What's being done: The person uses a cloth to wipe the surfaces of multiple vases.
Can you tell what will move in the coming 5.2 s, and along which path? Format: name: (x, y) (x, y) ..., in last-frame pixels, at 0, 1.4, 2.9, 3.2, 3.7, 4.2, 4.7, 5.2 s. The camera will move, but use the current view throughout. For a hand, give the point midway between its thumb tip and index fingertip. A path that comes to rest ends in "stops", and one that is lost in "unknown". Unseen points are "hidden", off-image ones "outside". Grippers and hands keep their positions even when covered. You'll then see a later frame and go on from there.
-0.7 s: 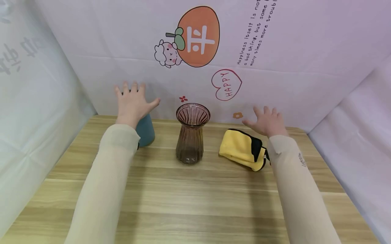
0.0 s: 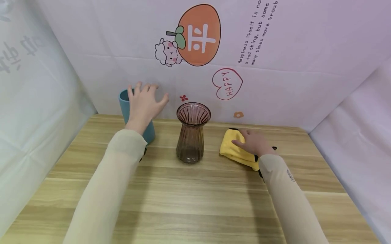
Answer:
yellow cloth with black trim: (237, 149) (239, 143) (226, 135) (217, 132) (215, 135) (206, 143) (206, 148) (209, 150)
left hand: (166, 91) (188, 114) (193, 118) (193, 118) (193, 118) (193, 117) (195, 117) (195, 120)
right hand: (239, 136) (234, 151) (235, 123) (227, 120) (222, 122) (206, 128) (207, 138) (212, 139)

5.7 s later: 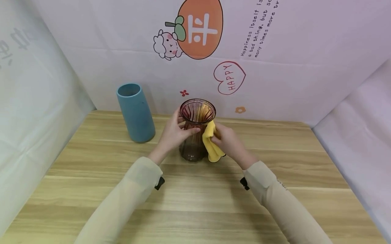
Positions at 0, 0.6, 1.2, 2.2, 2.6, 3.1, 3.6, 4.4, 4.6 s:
right hand: (213, 131) (215, 140) (214, 141) (213, 136) (214, 145) (217, 124) (213, 146) (214, 140) (214, 146)

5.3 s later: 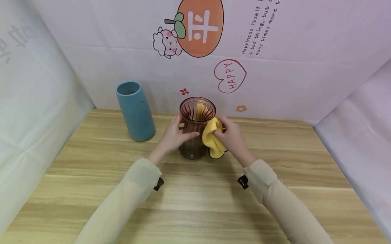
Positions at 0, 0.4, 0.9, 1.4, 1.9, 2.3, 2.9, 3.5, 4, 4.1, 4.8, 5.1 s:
yellow cloth with black trim: (213, 138) (213, 149) (216, 138) (213, 150) (215, 146) (215, 139) (215, 149) (215, 142) (216, 149) (217, 146) (214, 138) (215, 144)
right hand: (217, 123) (216, 145) (220, 122) (218, 142) (220, 131) (220, 123) (218, 141) (221, 128) (221, 138) (222, 133) (217, 125) (217, 142)

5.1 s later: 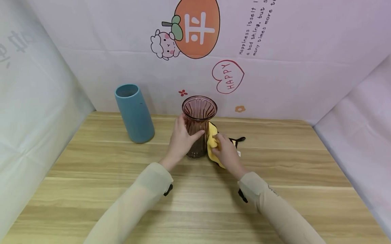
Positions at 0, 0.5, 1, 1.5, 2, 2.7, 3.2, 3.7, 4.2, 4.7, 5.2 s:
yellow cloth with black trim: (214, 144) (215, 133) (213, 144) (216, 147) (213, 140) (214, 142) (212, 141) (212, 147) (214, 136) (215, 148) (216, 133)
right hand: (216, 142) (220, 121) (216, 138) (218, 136) (217, 128) (217, 127) (214, 129) (215, 139) (218, 120) (215, 146) (221, 116)

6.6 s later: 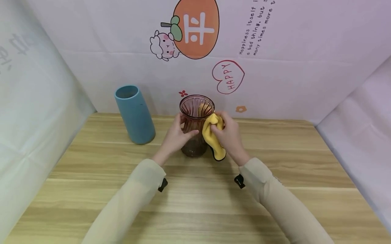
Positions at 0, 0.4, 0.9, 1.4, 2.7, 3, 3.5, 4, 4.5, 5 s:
yellow cloth with black trim: (213, 136) (211, 147) (214, 143) (213, 143) (211, 147) (212, 148) (212, 138) (209, 149) (210, 146) (210, 141)
right hand: (217, 120) (214, 140) (218, 128) (216, 132) (215, 139) (214, 146) (215, 121) (212, 143) (213, 133) (213, 129)

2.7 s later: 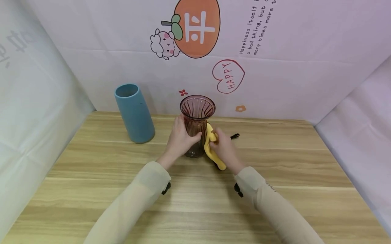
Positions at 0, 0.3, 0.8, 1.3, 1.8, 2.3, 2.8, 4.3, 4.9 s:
yellow cloth with black trim: (211, 146) (212, 147) (212, 137) (209, 148) (210, 145) (210, 140) (213, 147) (214, 145) (213, 143)
right hand: (215, 138) (214, 145) (216, 121) (212, 142) (213, 133) (214, 129) (213, 146) (216, 134) (216, 130)

